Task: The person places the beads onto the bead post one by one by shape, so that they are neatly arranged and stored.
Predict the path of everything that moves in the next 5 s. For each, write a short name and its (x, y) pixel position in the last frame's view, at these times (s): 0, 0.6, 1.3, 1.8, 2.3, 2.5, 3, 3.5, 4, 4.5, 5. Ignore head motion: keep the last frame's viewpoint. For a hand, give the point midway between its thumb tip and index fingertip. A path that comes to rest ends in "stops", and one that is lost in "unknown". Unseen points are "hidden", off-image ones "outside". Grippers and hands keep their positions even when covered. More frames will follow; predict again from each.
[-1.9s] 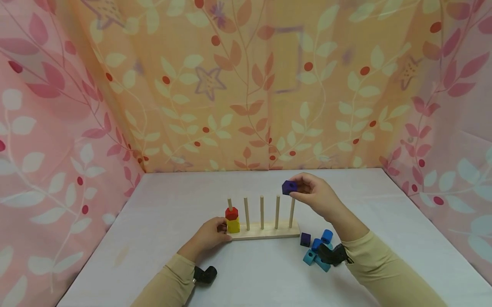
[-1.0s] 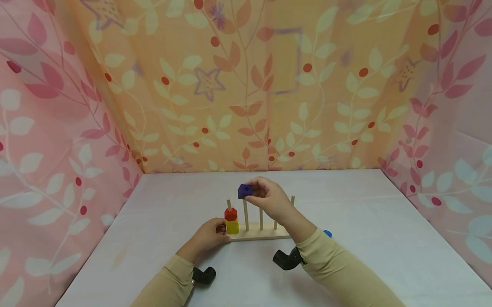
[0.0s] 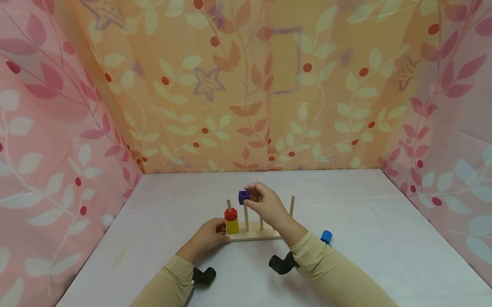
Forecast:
purple square bead: (244, 197) (244, 204) (246, 220) (246, 225) stops
right hand: (242, 197) (246, 203) (248, 221) (249, 226) (249, 226) (250, 223) (257, 219) (275, 223) (299, 232) (301, 240) (299, 244)

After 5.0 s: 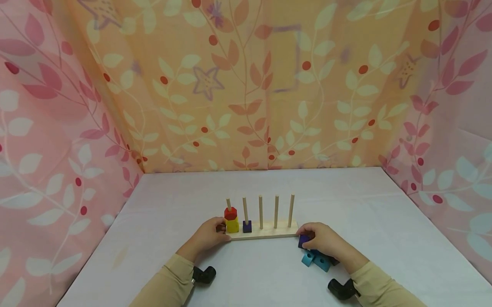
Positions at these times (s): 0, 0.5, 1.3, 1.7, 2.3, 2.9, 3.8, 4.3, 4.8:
purple square bead: (303, 241) (300, 240) (305, 220) (305, 201) (289, 188) (261, 189) (244, 192) (244, 195) (244, 202)
right hand: (299, 243) (297, 242) (304, 223) (305, 204) (289, 190) (261, 191) (244, 193) (244, 195) (246, 201)

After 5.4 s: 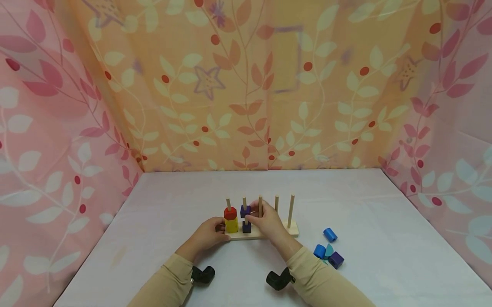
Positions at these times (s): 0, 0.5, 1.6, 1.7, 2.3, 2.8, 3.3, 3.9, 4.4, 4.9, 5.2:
purple square bead: (336, 260) (336, 260) (336, 260) (336, 260) (336, 260) (336, 260) (336, 260) (336, 260) (337, 261) (339, 257) (333, 240)
right hand: (247, 213) (247, 220) (252, 216) (254, 215) (275, 217) (305, 218) (324, 233) (333, 255) (334, 261) (336, 258) (331, 241)

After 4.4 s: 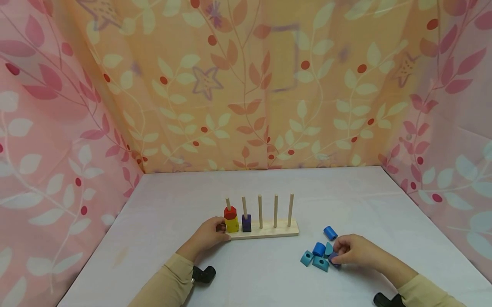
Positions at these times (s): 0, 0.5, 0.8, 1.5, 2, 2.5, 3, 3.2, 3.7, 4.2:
purple square bead: (335, 259) (338, 255) (331, 238) (305, 213) (284, 197) (257, 194) (245, 193) (243, 194) (243, 197) (244, 205)
right hand: (333, 259) (335, 256) (331, 239) (304, 216) (280, 202) (255, 197) (242, 194) (241, 194) (244, 195) (245, 204)

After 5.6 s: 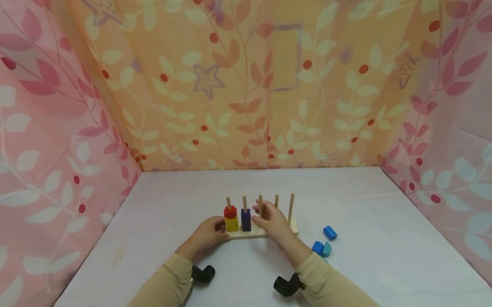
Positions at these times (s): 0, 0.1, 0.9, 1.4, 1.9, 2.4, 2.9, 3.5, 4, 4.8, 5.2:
blue cylindrical bead: (330, 233) (330, 233) (330, 233) (330, 233) (327, 234) (320, 235) (322, 231) (320, 202) (307, 179) (268, 181) (263, 185)
right hand: (252, 211) (254, 211) (289, 218) (317, 216) (326, 227) (320, 235) (321, 234) (317, 200) (304, 179) (265, 183) (261, 187)

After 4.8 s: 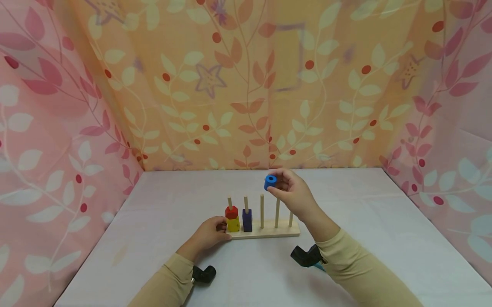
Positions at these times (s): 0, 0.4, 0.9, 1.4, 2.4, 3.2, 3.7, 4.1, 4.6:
blue cylindrical bead: (270, 182) (265, 186) (263, 189) (262, 188) (262, 201) (262, 215) (262, 219) (262, 223) (262, 224)
right hand: (267, 183) (263, 187) (261, 190) (259, 191) (262, 202) (262, 218) (263, 223) (263, 223) (269, 217)

